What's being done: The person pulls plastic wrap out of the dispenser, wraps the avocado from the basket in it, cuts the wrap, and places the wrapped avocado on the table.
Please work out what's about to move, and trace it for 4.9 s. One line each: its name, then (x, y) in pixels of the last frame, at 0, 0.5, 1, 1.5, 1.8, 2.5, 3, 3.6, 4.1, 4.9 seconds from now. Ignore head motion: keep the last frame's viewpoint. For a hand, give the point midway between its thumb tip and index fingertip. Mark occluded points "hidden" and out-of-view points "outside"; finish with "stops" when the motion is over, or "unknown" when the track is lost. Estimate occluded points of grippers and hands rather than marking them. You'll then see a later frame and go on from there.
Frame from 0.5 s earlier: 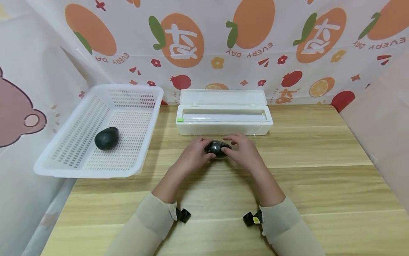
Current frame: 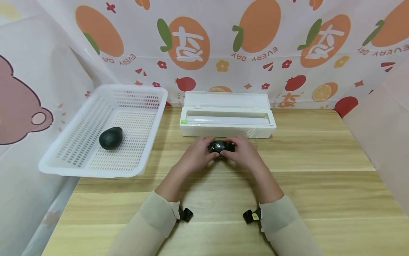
dark green avocado: (221, 147) (222, 146) (222, 143) (220, 140) stops
left hand: (206, 146) (209, 147) (208, 141) (207, 137) (209, 139) (209, 138) (209, 138) (209, 136) (199, 133) (180, 120)
right hand: (211, 147) (212, 144) (214, 144) (213, 140) (215, 140) (218, 134) (217, 138) stops

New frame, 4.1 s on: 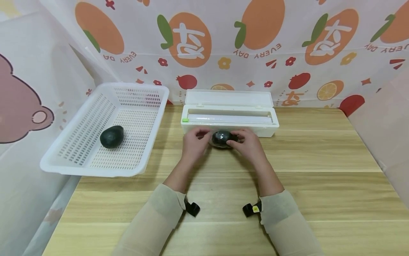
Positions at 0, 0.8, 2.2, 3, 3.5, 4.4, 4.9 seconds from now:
clear plastic wrap sheet: (223, 136) (222, 136) (209, 142) stops
green slide cutter: (185, 120) (185, 120) (185, 120) (186, 123) (186, 123) (193, 123) (197, 123)
left hand: (200, 132) (181, 118) (181, 121) stops
right hand: (218, 138) (218, 138) (185, 124) (172, 124) (172, 124) (179, 124) (183, 124)

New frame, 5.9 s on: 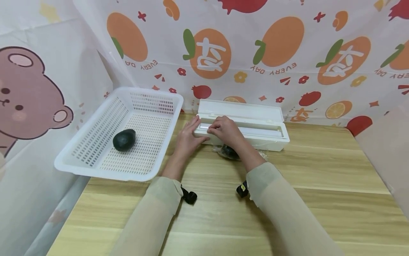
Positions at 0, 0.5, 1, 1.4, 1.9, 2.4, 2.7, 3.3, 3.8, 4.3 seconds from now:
green slide cutter: (210, 131) (211, 131) (212, 131) (212, 131) (212, 131) (213, 131) (213, 131) (226, 132) (232, 134) (238, 134)
right hand: (197, 132) (198, 132) (199, 132) (199, 132) (198, 131) (199, 131) (200, 132) (213, 132) (217, 134) (224, 134)

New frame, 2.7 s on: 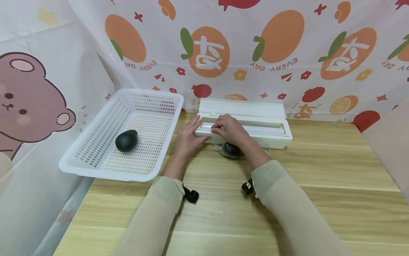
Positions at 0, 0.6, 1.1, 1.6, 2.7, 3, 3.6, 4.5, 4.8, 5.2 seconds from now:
clear plastic wrap sheet: (231, 149) (231, 149) (231, 149) (231, 149) (231, 149) (231, 149) (231, 149) (231, 149) (231, 149) (250, 159)
green slide cutter: (213, 130) (227, 131) (232, 132) (239, 132) (261, 134) (271, 134) (288, 135) stops
right hand: (200, 131) (213, 132) (218, 133) (225, 133) (247, 133) (259, 134) (276, 136) (238, 139) (234, 140) (233, 144)

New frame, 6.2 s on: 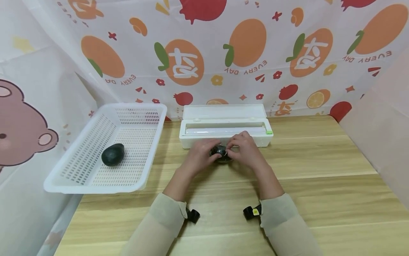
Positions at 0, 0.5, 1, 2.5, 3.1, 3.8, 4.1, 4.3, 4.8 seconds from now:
left hand: (210, 149) (210, 152) (209, 152) (206, 152) (207, 155) (213, 156) stops

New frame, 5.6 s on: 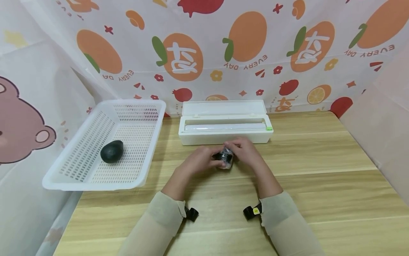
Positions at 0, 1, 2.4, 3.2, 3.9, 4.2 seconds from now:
left hand: (216, 156) (210, 157) stops

